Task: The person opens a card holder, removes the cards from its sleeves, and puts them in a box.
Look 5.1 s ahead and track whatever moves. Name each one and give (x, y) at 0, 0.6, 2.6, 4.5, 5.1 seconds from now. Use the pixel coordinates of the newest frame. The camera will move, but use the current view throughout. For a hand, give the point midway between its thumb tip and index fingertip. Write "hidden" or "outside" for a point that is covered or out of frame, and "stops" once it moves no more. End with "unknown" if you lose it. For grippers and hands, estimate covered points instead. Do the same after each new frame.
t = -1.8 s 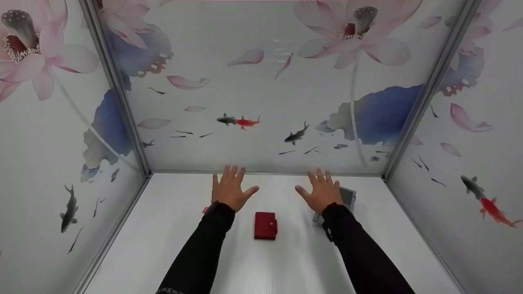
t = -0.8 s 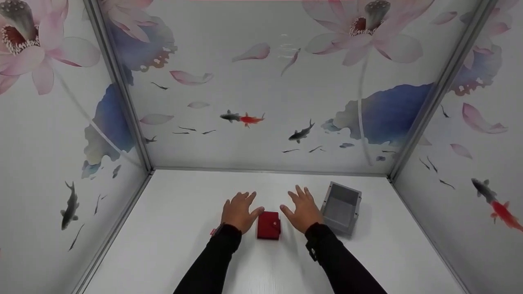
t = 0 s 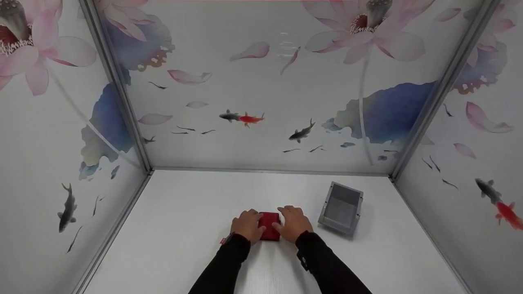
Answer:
left hand: (268, 221) (270, 229) (275, 228) (276, 234) (275, 232)
right hand: (280, 217) (275, 226) (276, 228) (286, 228) (290, 231)

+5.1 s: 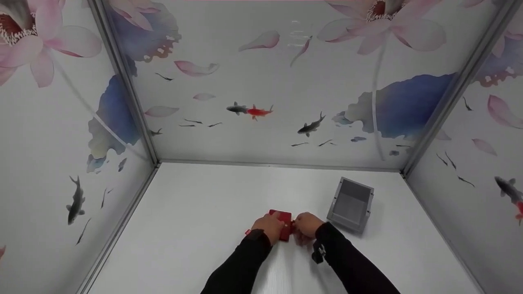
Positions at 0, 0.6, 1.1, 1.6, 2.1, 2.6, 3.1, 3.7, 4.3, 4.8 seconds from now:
red card holder: (281, 225) (282, 226) (284, 228) (273, 228) stops
left hand: (283, 227) (285, 236) (288, 221) (269, 221) (271, 227) (277, 227) (276, 227) (277, 221) (268, 224) (271, 226)
right hand: (298, 227) (300, 229) (299, 233) (300, 232) (300, 232) (300, 234) (301, 235) (302, 236) (301, 235) (307, 238)

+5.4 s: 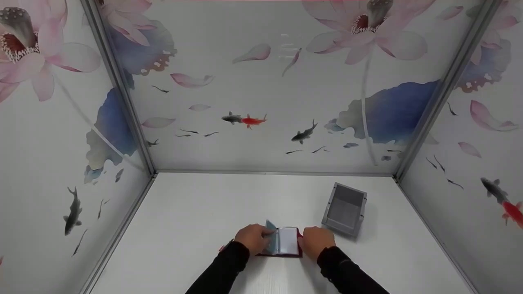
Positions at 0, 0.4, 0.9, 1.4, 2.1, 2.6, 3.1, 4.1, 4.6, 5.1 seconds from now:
teal card: (270, 235) (268, 240) (268, 241) (268, 240) (268, 239) (270, 238) (274, 237) (294, 220) (320, 206) (339, 205)
right hand: (308, 241) (294, 237) (278, 242) (280, 242) (282, 241) (281, 241) (285, 240) (302, 221) (327, 209) (347, 208)

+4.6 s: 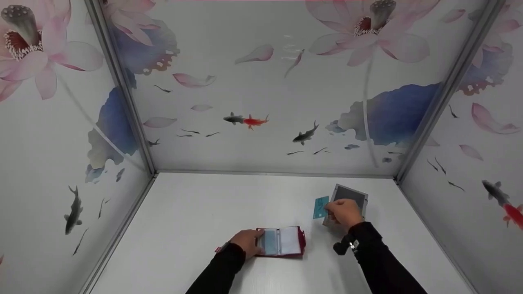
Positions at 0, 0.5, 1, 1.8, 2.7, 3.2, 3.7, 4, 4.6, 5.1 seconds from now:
teal card: (321, 207) (341, 206) (346, 207) (336, 210) hidden hidden hidden hidden (337, 215) (337, 215)
right hand: (328, 210) (349, 209) (352, 211) (344, 207) (343, 212) (341, 215) (339, 202) (315, 214) (277, 240) (272, 239)

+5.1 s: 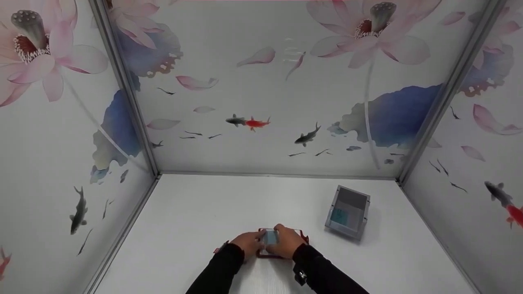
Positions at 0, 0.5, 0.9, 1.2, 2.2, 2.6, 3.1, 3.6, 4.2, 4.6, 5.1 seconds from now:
right hand: (274, 239) (273, 238) (278, 232) (284, 231) (288, 242) (284, 238) (281, 239) (282, 244) (282, 247) (282, 245) (286, 242)

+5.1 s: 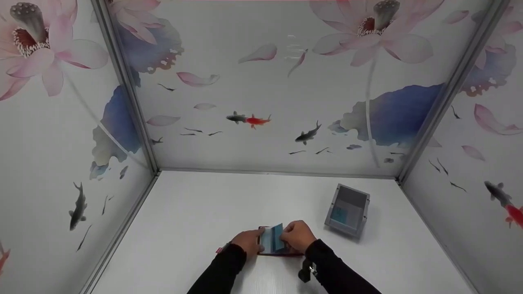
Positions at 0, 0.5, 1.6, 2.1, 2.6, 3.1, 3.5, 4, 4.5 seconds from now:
teal card with black stripe: (277, 237) (284, 233) (305, 225) (324, 217) (347, 210) (349, 210) (344, 209) (339, 209) (336, 213)
right hand: (286, 239) (293, 234) (313, 224) (332, 217) (353, 210) (357, 214) (351, 210) (348, 210) (346, 215)

